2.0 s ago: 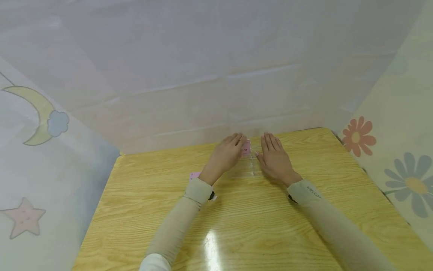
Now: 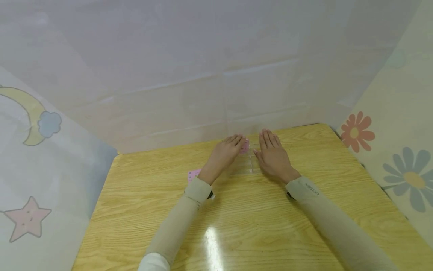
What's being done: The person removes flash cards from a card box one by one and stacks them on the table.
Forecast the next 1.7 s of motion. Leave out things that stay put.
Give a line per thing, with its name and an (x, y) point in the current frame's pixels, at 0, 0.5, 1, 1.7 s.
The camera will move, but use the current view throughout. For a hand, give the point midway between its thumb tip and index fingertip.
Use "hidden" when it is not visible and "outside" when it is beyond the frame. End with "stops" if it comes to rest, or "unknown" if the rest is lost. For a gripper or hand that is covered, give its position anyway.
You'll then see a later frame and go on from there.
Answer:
left hand: (245, 143) (246, 145) (246, 144) (242, 132)

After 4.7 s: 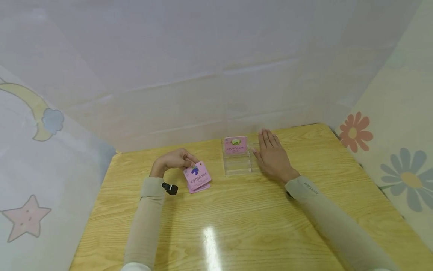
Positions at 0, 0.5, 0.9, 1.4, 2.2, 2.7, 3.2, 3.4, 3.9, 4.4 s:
left hand: (200, 167) (200, 171) (202, 172) (202, 171) (203, 166) (205, 160) (209, 154) (210, 153) (214, 149) (218, 146)

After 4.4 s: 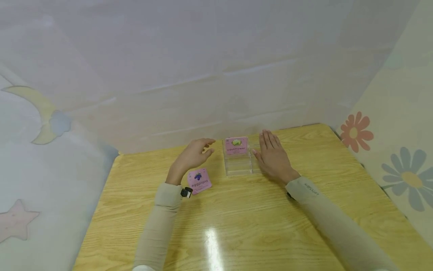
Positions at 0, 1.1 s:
left hand: (220, 147) (236, 142)

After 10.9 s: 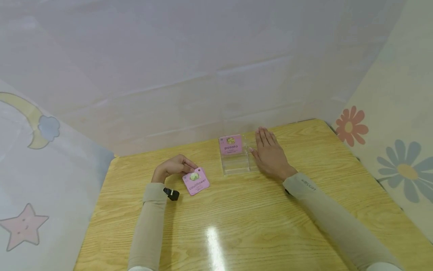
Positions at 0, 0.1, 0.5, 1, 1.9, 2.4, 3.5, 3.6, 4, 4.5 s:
left hand: (200, 172) (200, 172) (200, 172) (201, 170) (201, 162) (206, 156) (218, 145) (219, 144) (222, 143) (229, 142)

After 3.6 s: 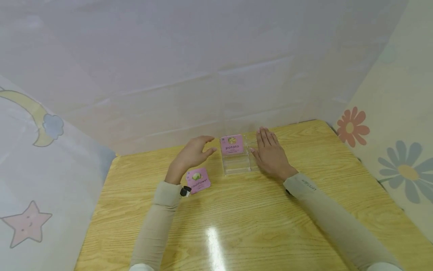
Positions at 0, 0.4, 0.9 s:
left hand: (220, 144) (224, 143) (230, 142)

